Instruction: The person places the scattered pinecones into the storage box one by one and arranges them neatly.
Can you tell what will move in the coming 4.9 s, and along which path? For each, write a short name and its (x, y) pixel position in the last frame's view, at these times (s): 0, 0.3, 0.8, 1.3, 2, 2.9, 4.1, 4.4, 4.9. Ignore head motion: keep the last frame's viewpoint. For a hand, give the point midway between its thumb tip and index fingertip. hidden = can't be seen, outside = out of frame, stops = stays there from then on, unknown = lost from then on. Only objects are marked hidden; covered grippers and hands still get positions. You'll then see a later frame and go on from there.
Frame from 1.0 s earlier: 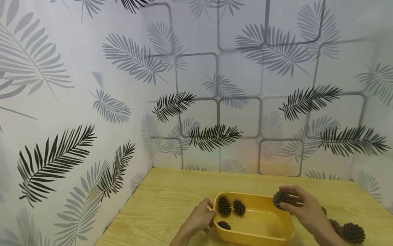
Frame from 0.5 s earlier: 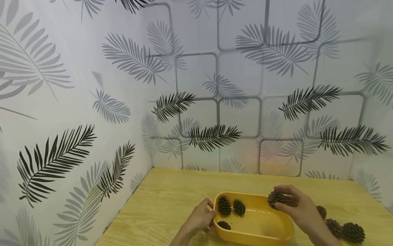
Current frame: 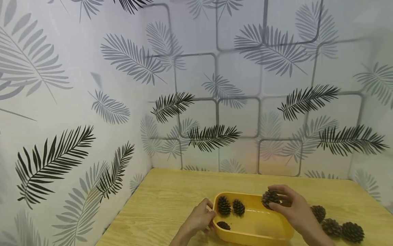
small brown pinecone: (270, 200) (267, 200) (261, 202) (256, 201) (252, 201) (249, 203) (246, 207) (246, 209) (244, 210)
right hand: (263, 189) (260, 190) (254, 191) (250, 191) (246, 191) (242, 193) (239, 197) stops

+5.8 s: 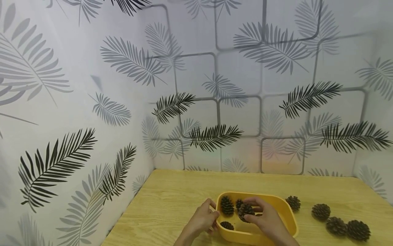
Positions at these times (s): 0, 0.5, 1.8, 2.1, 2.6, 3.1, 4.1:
small brown pinecone: (246, 213) (246, 212) (243, 224) stops
right hand: (240, 202) (240, 203) (240, 209) (240, 209) (241, 201) (248, 192) (264, 188)

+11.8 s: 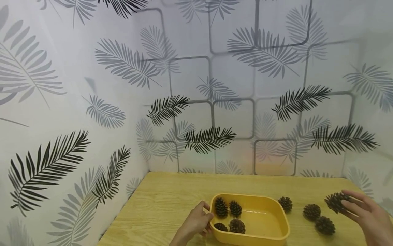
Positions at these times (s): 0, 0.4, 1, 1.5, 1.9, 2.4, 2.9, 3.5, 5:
large dark pinecone: (336, 202) (333, 201) (325, 198) (316, 195) (311, 194) (310, 193) (304, 192) (296, 192) (267, 196)

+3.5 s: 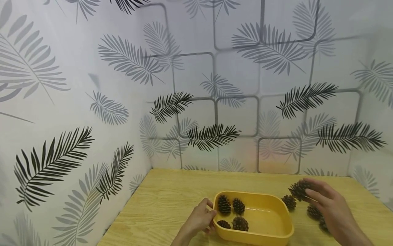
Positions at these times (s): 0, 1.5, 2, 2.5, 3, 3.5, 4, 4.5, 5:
large dark pinecone: (301, 191) (271, 194) (267, 196) (264, 198) (263, 199) (261, 201) (259, 201) (256, 202) (255, 204)
right hand: (296, 177) (266, 182) (261, 184) (260, 185) (258, 187) (256, 188) (255, 189) (251, 189) (251, 192)

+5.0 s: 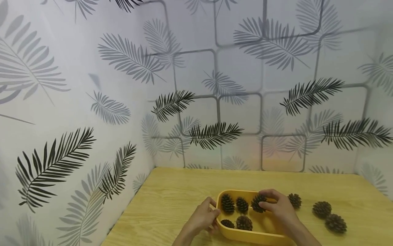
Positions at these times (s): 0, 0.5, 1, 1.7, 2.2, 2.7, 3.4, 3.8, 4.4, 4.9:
right hand: (254, 191) (254, 194) (252, 196) (254, 197) (255, 195) (258, 193) (259, 187) (262, 179) (272, 177) (283, 176)

